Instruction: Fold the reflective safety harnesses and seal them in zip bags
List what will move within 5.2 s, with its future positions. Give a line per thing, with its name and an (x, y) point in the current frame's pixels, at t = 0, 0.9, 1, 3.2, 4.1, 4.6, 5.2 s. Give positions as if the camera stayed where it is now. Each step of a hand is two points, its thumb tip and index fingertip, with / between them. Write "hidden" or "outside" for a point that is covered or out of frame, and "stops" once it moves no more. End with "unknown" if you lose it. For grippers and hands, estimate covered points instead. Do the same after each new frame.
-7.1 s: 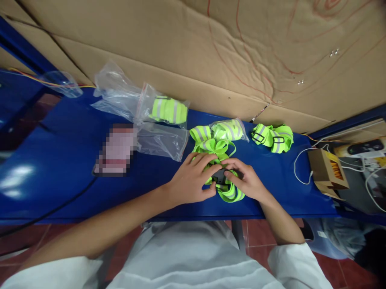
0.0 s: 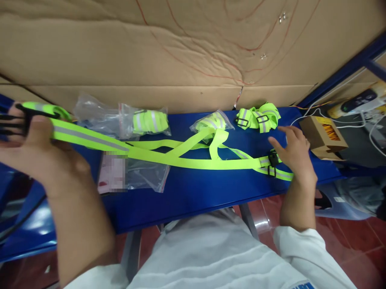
neon yellow reflective safety harness: hidden (184, 155) (185, 158) (201, 169) (201, 167) (206, 173) (216, 185)
right hand: (269, 138)/(277, 128) (281, 156)/(278, 145) (283, 158)/(276, 146) (312, 135)/(308, 129) unknown

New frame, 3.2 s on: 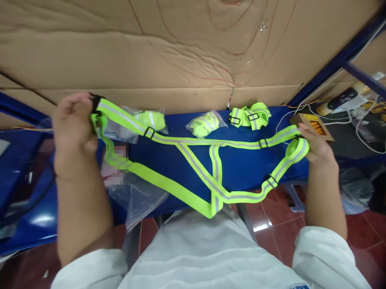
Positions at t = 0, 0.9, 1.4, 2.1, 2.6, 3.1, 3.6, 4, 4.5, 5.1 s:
neon yellow reflective safety harness: (196, 163) (197, 163) (201, 167) (208, 175) (197, 168) (191, 161) (221, 160) (259, 140) (228, 151) (193, 143)
empty clear zip bag: (140, 201) (140, 201) (140, 201) (140, 201) (140, 201) (140, 201) (140, 201) (168, 164) (165, 158) (159, 146)
left hand: (93, 98)/(83, 95) (106, 125)/(80, 100) unknown

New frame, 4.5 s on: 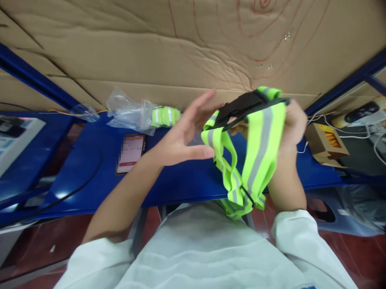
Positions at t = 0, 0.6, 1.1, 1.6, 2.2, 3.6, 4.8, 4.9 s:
neon yellow reflective safety harness: (247, 149) (212, 139) (215, 133) (215, 129) (209, 133) (214, 142) (212, 144) (211, 147)
empty clear zip bag: (182, 151) (183, 138) stops
left hand: (219, 157)/(220, 96) (211, 86)/(204, 80) (214, 86)/(222, 102) (211, 92)/(216, 97) (210, 90)/(212, 93) (228, 126)/(229, 122) (229, 140)/(228, 135) (228, 142)/(227, 138)
right hand: (263, 101)/(249, 110) (214, 88)/(216, 84) (222, 75)/(221, 86) (227, 91)/(222, 93) (207, 81)/(206, 91) (221, 90)/(222, 93) (222, 92)/(219, 101) unknown

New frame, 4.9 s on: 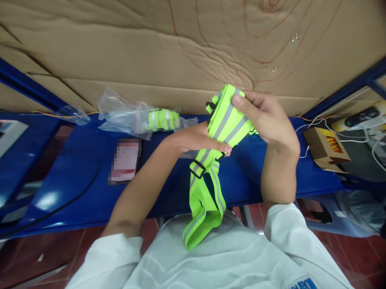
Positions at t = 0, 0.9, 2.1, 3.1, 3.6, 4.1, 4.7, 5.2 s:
neon yellow reflective safety harness: (214, 157) (211, 147) (204, 143) (205, 137) (211, 131) (226, 114) (235, 109) (247, 102)
left hand: (234, 152)/(231, 147) (234, 144)/(230, 142) (223, 149)/(221, 151) (219, 145)/(219, 148) (229, 144)/(229, 139) (224, 118)/(227, 105) (214, 106)/(214, 105) (213, 126)/(213, 120)

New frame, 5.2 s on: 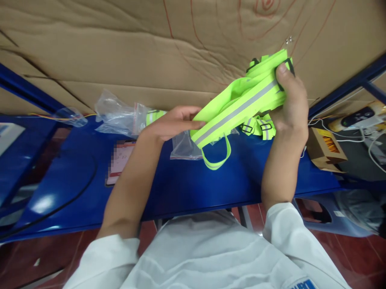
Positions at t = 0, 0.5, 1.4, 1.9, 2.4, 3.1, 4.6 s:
neon yellow reflective safety harness: (242, 103) (218, 123) (238, 114) (231, 119) (219, 119) (227, 114) (209, 128)
left hand: (209, 127)/(210, 121) (224, 138)/(222, 124) (238, 150)/(247, 145) (225, 144)/(225, 134) (216, 148)/(221, 128) (235, 141)/(235, 130) (225, 140)/(222, 126)
right hand: (274, 69)/(262, 64) (217, 103)/(227, 96) (240, 85)/(247, 76) (240, 81)/(227, 95) (224, 87)/(221, 92) (230, 88)/(236, 67) (207, 124)/(209, 97)

